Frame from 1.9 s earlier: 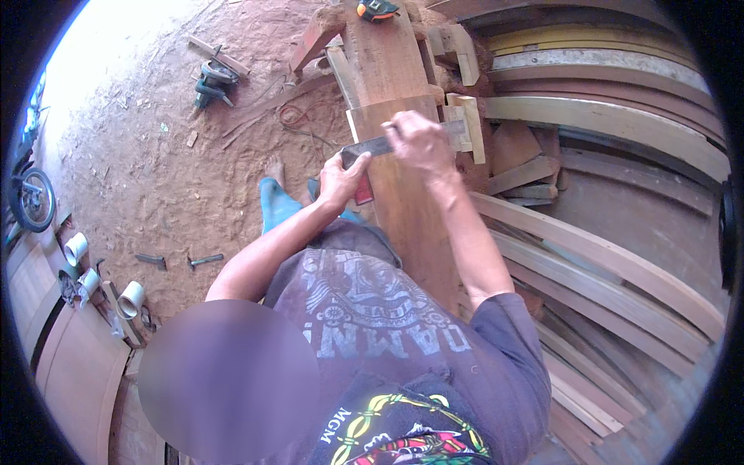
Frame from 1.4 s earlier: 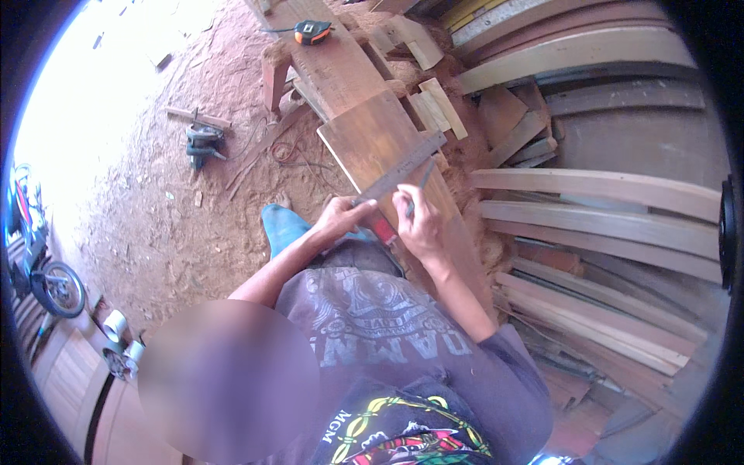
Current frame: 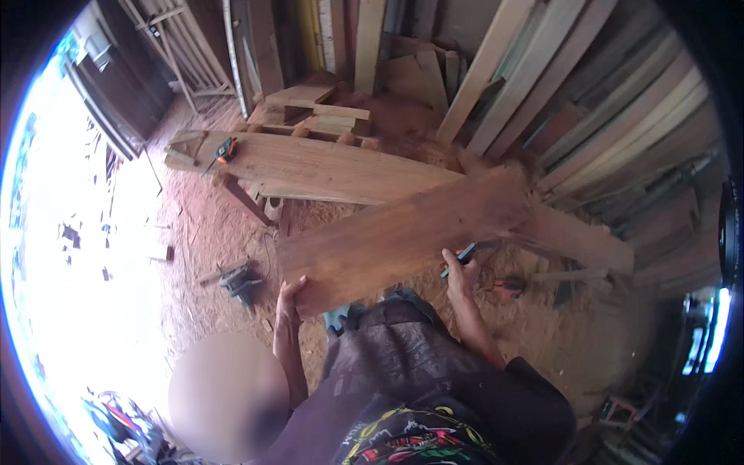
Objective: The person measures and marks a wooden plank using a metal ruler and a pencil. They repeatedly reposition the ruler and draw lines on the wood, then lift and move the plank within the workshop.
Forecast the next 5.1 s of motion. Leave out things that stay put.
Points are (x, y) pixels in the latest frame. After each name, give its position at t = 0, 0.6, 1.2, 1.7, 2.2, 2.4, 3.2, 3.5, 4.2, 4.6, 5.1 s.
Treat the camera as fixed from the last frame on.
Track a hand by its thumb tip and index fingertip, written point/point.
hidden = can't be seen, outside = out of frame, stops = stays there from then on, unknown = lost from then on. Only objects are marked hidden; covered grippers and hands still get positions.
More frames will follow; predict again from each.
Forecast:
metal try square ruler: (463, 256) (392, 161) (369, 130) (432, 144) (436, 149) (396, 151) (173, 145) (174, 141) (177, 144) stops
dark pencil: (449, 271) (384, 194) hidden hidden hidden hidden (341, 128) (249, 128) (213, 148) stops
short wide brown board: (401, 239) (314, 194) (277, 168) (316, 103) (343, 104) stops
orange and black tape measure: (226, 150) (226, 150) (226, 150) (226, 150) (226, 150) (226, 150) (226, 150) (226, 150) (226, 150) (217, 146) (193, 143)
left hand: (301, 280)/(310, 270) (243, 307)/(250, 289) (199, 234)/(205, 234) (265, 78)/(271, 83) (339, 163)/(337, 157) (388, 156)/(386, 162) (188, 160)/(175, 149) (193, 156)/(186, 143) (199, 153)/(191, 146) (195, 163)/(179, 157) (204, 189)/(190, 187)
right hand: (446, 251)/(455, 252) (370, 166)/(385, 166) (348, 131)/(356, 137) (415, 142)/(417, 148) (422, 157)/(429, 154) (388, 166)/(392, 152) (330, 140)/(325, 132) (253, 135)/(244, 133) (242, 160)/(231, 140) (229, 160)/(228, 139) (205, 156)/(205, 136)

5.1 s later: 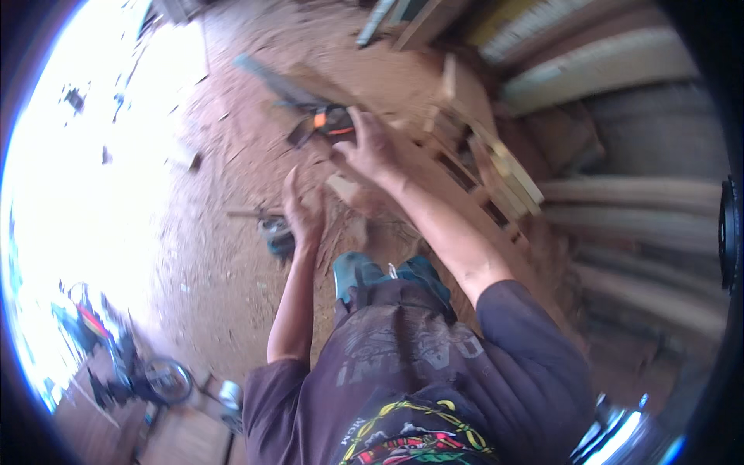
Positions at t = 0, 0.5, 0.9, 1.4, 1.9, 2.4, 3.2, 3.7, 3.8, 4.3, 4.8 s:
long narrow pale plank: (626, 208) (626, 208) (626, 208) (626, 208) (626, 208) (626, 208) (643, 204) (662, 304) (652, 318) (595, 355) (597, 367)
left hand: (319, 187)/(294, 169) (346, 240)/(347, 225) (424, 281)/(428, 271) (488, 295)/(487, 288) (535, 283)/(536, 274) (529, 276)/(526, 265) (531, 287)/(529, 285) (533, 282)/(529, 279) (531, 283)/(526, 279) (564, 294)/(580, 280) (570, 332)/(577, 324)
right hand: (340, 142)/(351, 111) (476, 266)/(485, 260) (462, 323)/(463, 320) (504, 333)/(503, 330) (549, 312)/(546, 309) (612, 252)/(616, 247) (662, 180)/(675, 205) (669, 332)/(673, 307) (652, 352)/(660, 327) (595, 376)/(602, 369) (581, 430)/(593, 407)

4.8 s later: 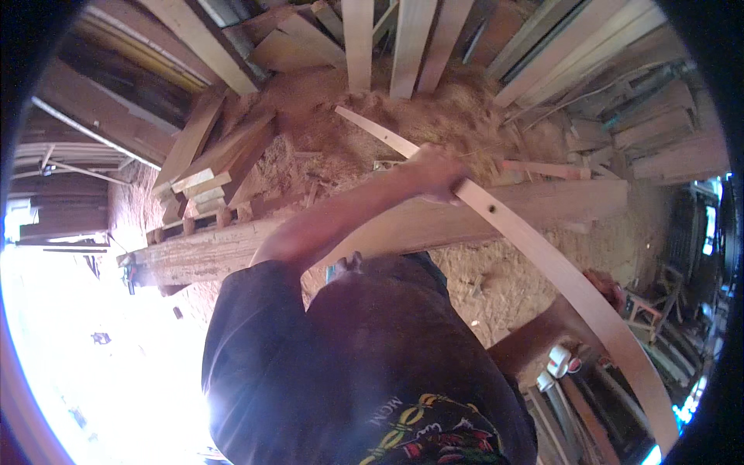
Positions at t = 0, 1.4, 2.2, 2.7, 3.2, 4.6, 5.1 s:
long narrow pale plank: (517, 230) (501, 231) (556, 220) (559, 217) (539, 201) (467, 210) (474, 229)
left hand: (452, 204)/(462, 180) (457, 245)/(468, 208) (442, 203)/(453, 178) (463, 196)/(472, 171) (460, 185)/(461, 153) (480, 217)/(479, 199) (441, 231)/(441, 212)
right hand: (612, 355)/(615, 292) (545, 265)/(533, 258) (569, 213)/(551, 224) (574, 213)/(557, 216) (546, 215)/(541, 214) (552, 227)/(556, 208) (532, 225)/(532, 202)

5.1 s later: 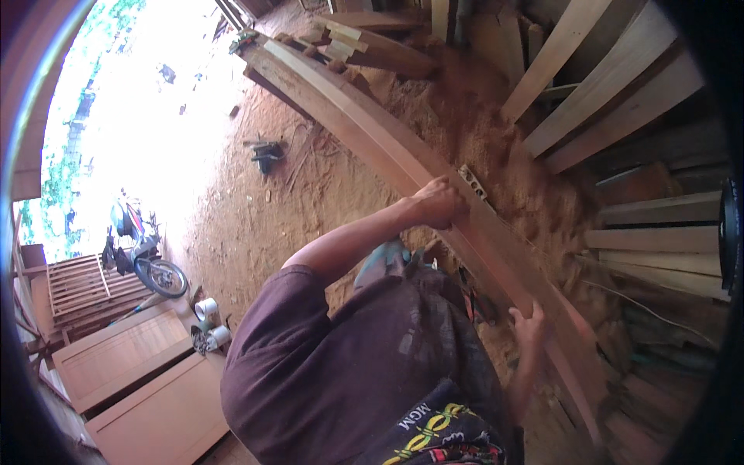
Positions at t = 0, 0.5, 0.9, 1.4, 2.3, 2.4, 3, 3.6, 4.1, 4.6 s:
long narrow pale plank: (471, 230) (480, 229) (499, 220) (523, 218) (557, 254) (552, 258) (546, 270) (532, 322) (569, 310) (522, 223)
left hand: (448, 225)/(464, 215) (444, 220)/(462, 202) (445, 191)/(465, 167) (434, 162)/(460, 136) (542, 324)/(572, 295) (537, 331)/(570, 306) (543, 333)/(568, 315) (525, 375)/(552, 369) (329, 400)/(327, 402) (376, 374)/(379, 369)
right hand: (513, 314)/(532, 300) (521, 311)/(548, 304) (432, 383)/(439, 387) (385, 389)/(384, 386) (459, 449)/(456, 444) (455, 453)/(451, 449) (478, 444)/(475, 441) (538, 417)/(549, 409) (570, 368)/(600, 363) (573, 366)/(604, 362)

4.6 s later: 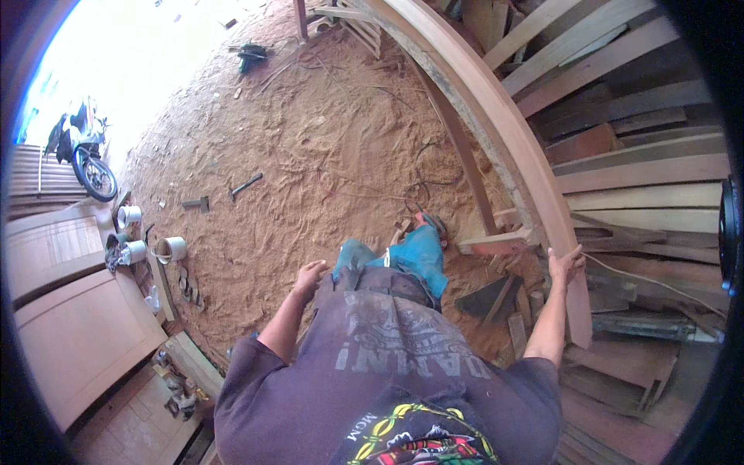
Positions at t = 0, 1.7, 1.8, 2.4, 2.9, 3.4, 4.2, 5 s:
long narrow pale plank: (494, 105) (530, 197) stops
left hand: (323, 263)/(325, 262) (346, 250)/(345, 249) (359, 249)/(356, 249) (444, 283)/(439, 280) (415, 270)/(416, 266) (426, 267)/(423, 265) (429, 271)/(425, 269) (420, 265)/(419, 265)
right hand: (551, 252)/(583, 244) (455, 357)/(454, 359) (439, 366)/(439, 369) (484, 382)/(479, 380) (466, 364)/(463, 364) (486, 363)/(480, 361) (489, 365)/(483, 364) (502, 361)/(496, 362)

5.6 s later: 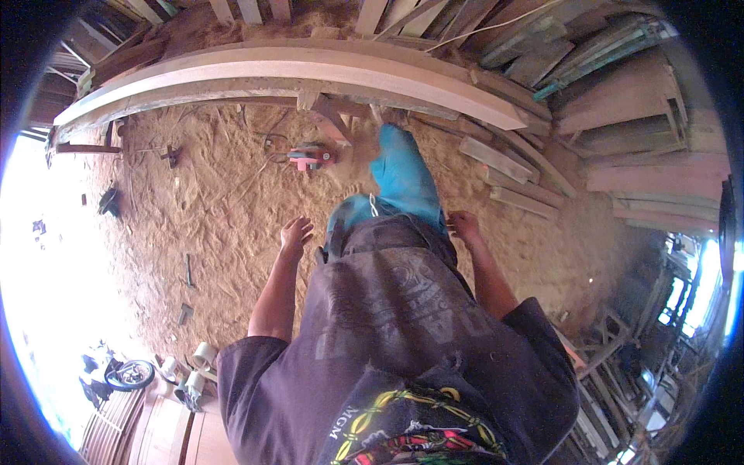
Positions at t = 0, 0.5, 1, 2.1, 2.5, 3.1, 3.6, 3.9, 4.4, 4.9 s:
long narrow pale plank: (285, 63) (285, 63) (313, 72) (187, 77) (165, 79) (149, 93) (266, 126) (259, 139) (246, 175) (274, 119)
left hand: (302, 217)/(303, 215) (320, 234)/(317, 232) (346, 191)/(348, 189) (545, 185)/(530, 150) (548, 193)/(532, 154) (528, 198)/(516, 160) (454, 189)/(460, 163) (422, 186)/(427, 172) (406, 237)/(406, 229) (456, 189)/(470, 144)
right hand: (448, 211)/(446, 215) (442, 196)/(440, 198) (496, 134)/(498, 114) (604, 232)/(624, 147) (616, 240)/(625, 180) (599, 227)/(610, 170) (501, 202)/(485, 185) (468, 183)/(452, 160) (451, 247)/(443, 235) (541, 221)/(536, 177)

